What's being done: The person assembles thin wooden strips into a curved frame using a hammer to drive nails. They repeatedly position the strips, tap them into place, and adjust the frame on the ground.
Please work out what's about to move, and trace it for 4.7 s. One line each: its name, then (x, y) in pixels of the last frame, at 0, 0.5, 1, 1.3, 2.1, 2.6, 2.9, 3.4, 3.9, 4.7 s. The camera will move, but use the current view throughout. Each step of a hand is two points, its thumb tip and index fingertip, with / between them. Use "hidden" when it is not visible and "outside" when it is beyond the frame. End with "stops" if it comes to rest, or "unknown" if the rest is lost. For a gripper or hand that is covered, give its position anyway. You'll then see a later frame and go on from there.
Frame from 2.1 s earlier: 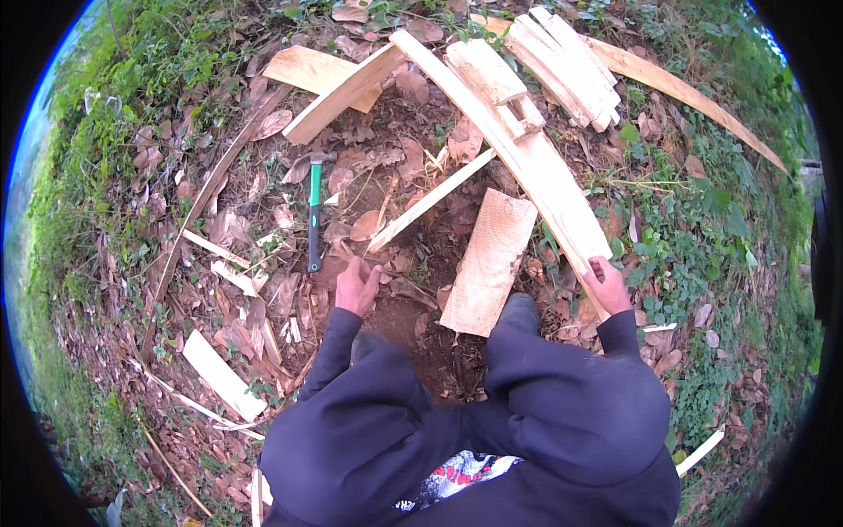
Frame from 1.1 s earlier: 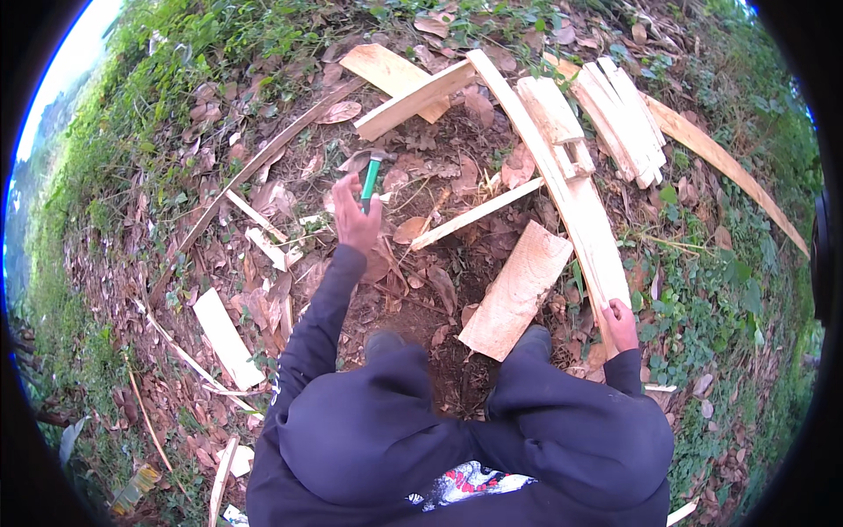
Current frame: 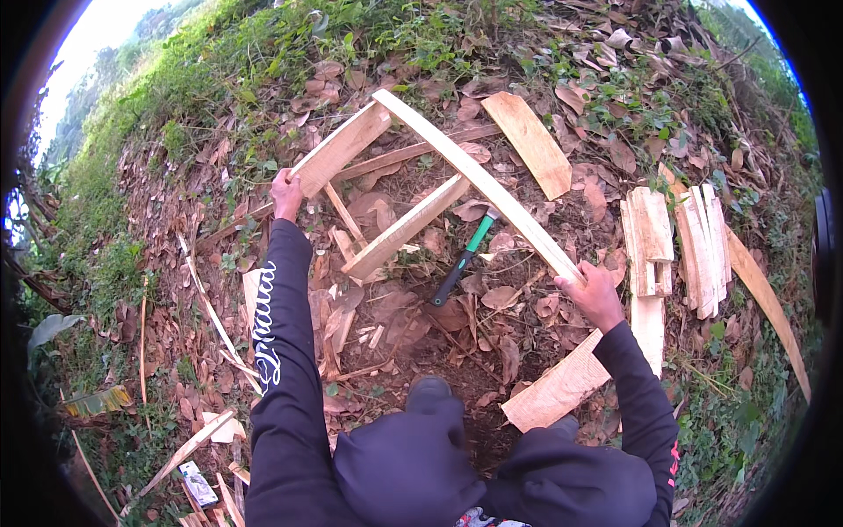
wooden frame with long rail and two cross boards: (477, 175) (454, 181) (485, 220) (506, 244) (552, 280) (574, 279) (566, 272) (545, 266) (539, 261) (532, 246)
short wide wooden board: (560, 386) (560, 386) (560, 386) (560, 386) (558, 379) (528, 365) (484, 324) (469, 314) stops
left hand: (297, 173)/(294, 169) (303, 154)/(296, 143) (422, 295)/(412, 292) (503, 363)/(494, 356) (542, 413)/(539, 387) (512, 407)/(524, 390) (468, 386)/(475, 368) (461, 373)/(465, 353) (460, 370)/(464, 350) (483, 356)/(478, 341)
right hand: (560, 279)/(578, 279) (522, 297)/(534, 290) (555, 345)/(559, 333) (573, 384)/(577, 378) (596, 371)/(595, 364) (614, 368)/(619, 355) (610, 368)/(617, 353) (594, 373)/(602, 356) (584, 363)/(594, 342) (573, 294)/(568, 283)

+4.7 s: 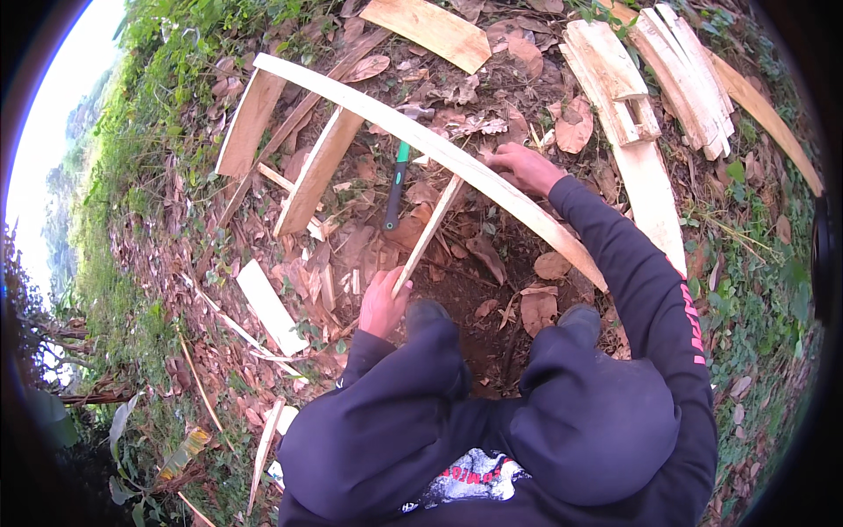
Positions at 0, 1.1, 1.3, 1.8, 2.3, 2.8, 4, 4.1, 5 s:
wooden frame with long rail and two cross boards: (427, 141) (437, 145) (419, 146) (418, 162) (417, 154) (419, 156) (435, 149) (434, 147) (448, 149)
left hand: (410, 284)/(402, 269) (420, 276)/(417, 253) (411, 282)/(408, 260) (384, 301)/(381, 283) (374, 305)/(371, 287) (375, 301)/(372, 284) (388, 275)/(389, 260) (385, 274)/(386, 258) (509, 337)/(499, 337)
right hand: (504, 175)/(493, 164) (496, 184)/(501, 149) (471, 182)/(471, 163) (444, 196)/(446, 184) (444, 197)/(447, 189) (442, 202)/(443, 198) (463, 187)/(468, 181) (467, 183)/(473, 176) (595, 333)/(598, 358)

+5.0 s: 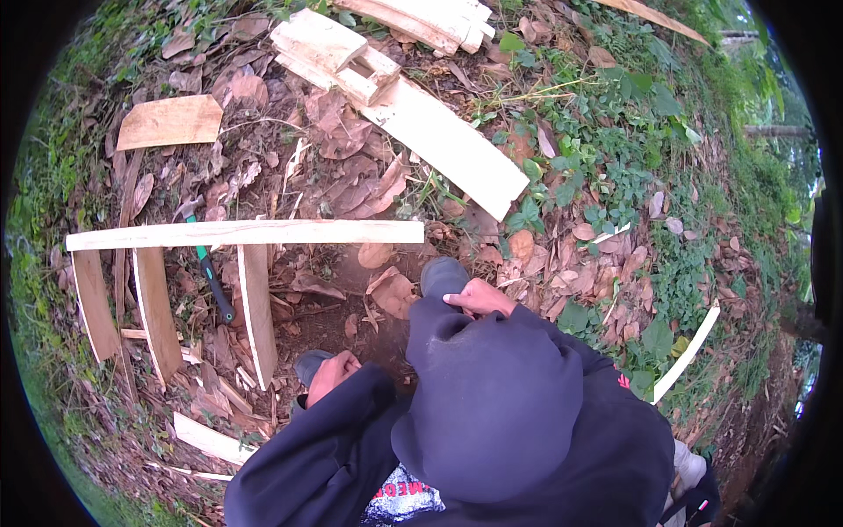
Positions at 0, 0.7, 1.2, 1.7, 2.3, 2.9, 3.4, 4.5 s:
small wooden box: (335, 57) (335, 57) (339, 44) (338, 34) (390, 17) (389, 77) (386, 73) (392, 78)
left hand: (359, 365)/(354, 369) (337, 356)/(332, 371) (333, 356)/(331, 377) (334, 358)/(336, 384) (334, 363)/(336, 387) (341, 342)/(342, 372) (338, 341)/(339, 368) (337, 349)/(338, 376)
right hand: (445, 301)/(470, 317) (443, 294)/(473, 300) (385, 62)/(404, 34) (316, 32)/outside (349, 25)/(409, 2) (382, 55)/(409, 41) (421, 101)/(418, 92) (414, 102)/(405, 97)

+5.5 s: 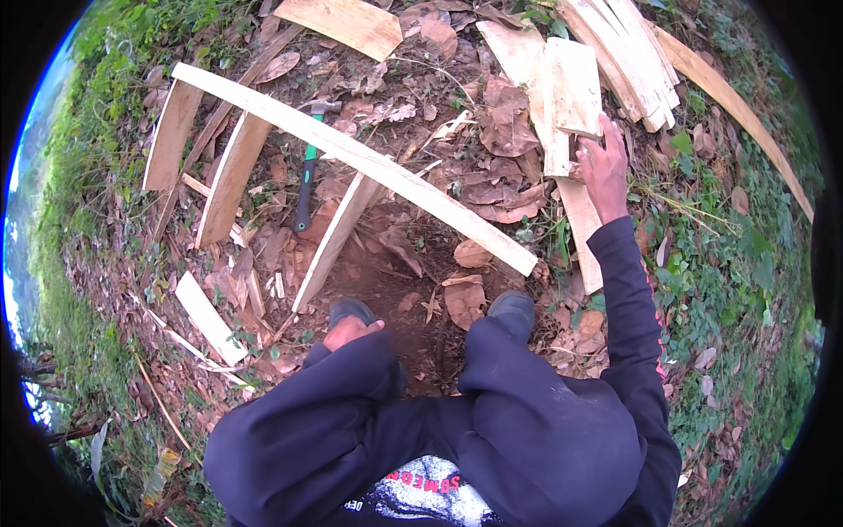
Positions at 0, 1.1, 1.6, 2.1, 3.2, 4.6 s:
wooden frame with long rail and two cross boards: (342, 146) (342, 146) (342, 146) (342, 146) (330, 136) (341, 128)
short wide wooden board: (336, 240) (336, 240) (336, 240) (349, 223) (356, 226) (355, 227)
left hand: (381, 324)/(367, 346) (357, 361)/(347, 376) (306, 383)/(300, 379) (286, 316)/(279, 293) (297, 312)/(292, 293) (294, 295)/(292, 277)
right hand: (583, 154)/(585, 147) (585, 178)/(587, 177) (555, 277)/(551, 270) (445, 273)/(451, 266) (337, 218)/(350, 188) (332, 192)/(342, 182)

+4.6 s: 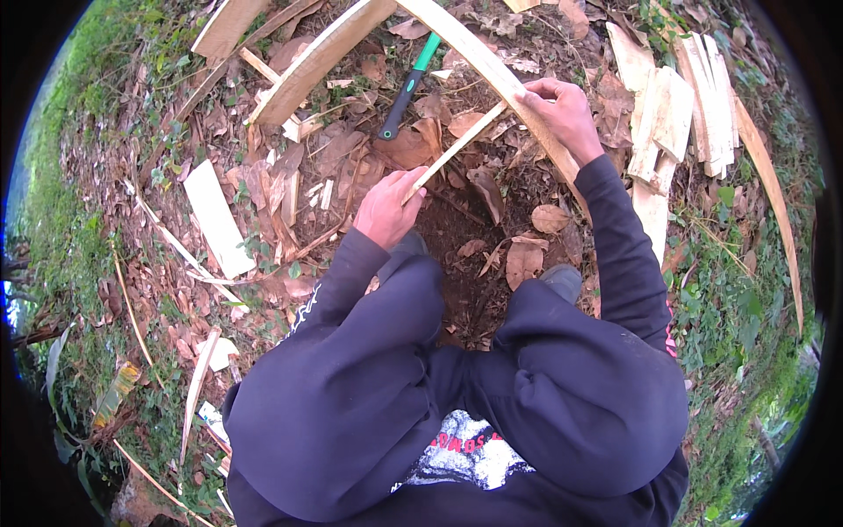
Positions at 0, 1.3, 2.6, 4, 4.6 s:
wooden frame with long rail and two cross boards: (472, 49) (449, 24) (475, 53) stops
short wide wooden board: (454, 149) (455, 153) (454, 149) (453, 150) (437, 164)
left hand: (423, 191)/(424, 170) (427, 205)/(421, 176) (435, 200)/(430, 178) (433, 199)/(428, 178) (397, 167)/(385, 146)
right hand: (520, 95)/(523, 92) (538, 89)/(539, 83) (527, 100)/(530, 99) (523, 101)/(528, 98) (540, 95)/(540, 91)

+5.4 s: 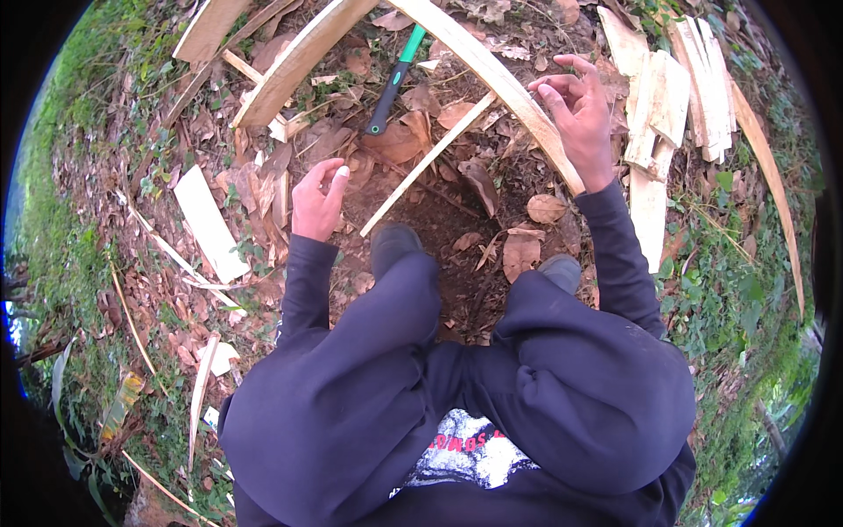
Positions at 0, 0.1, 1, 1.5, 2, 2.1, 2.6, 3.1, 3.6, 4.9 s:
hammer with green and black handle: (399, 75) (399, 75) (399, 75) (399, 75) (399, 75) (399, 75) (399, 75) (399, 75) (399, 75) (349, 88)
small metal nail: (529, 90) (525, 90) (495, 68) (489, 76) (489, 75) (491, 75) (492, 72) (492, 71) (492, 72) (534, 62)
left hand: (343, 172)/(340, 162) (351, 174)/(347, 163) (363, 161)/(359, 154) (360, 156)/(357, 145) (368, 160)/(365, 149) (370, 160)/(367, 148) (372, 160)/(369, 148) (374, 159)/(371, 148) (372, 156)/(369, 144) (370, 91)/(369, 83)
right hand: (546, 84)/(543, 71) (537, 83)/(536, 68) (505, 69)/(503, 63) (498, 76)/(496, 70) (499, 76)/(497, 70) (500, 75)/(499, 69) (501, 74)/(498, 67) (500, 74)/(497, 68) (500, 75)/(498, 66) (539, 71)/(541, 69)

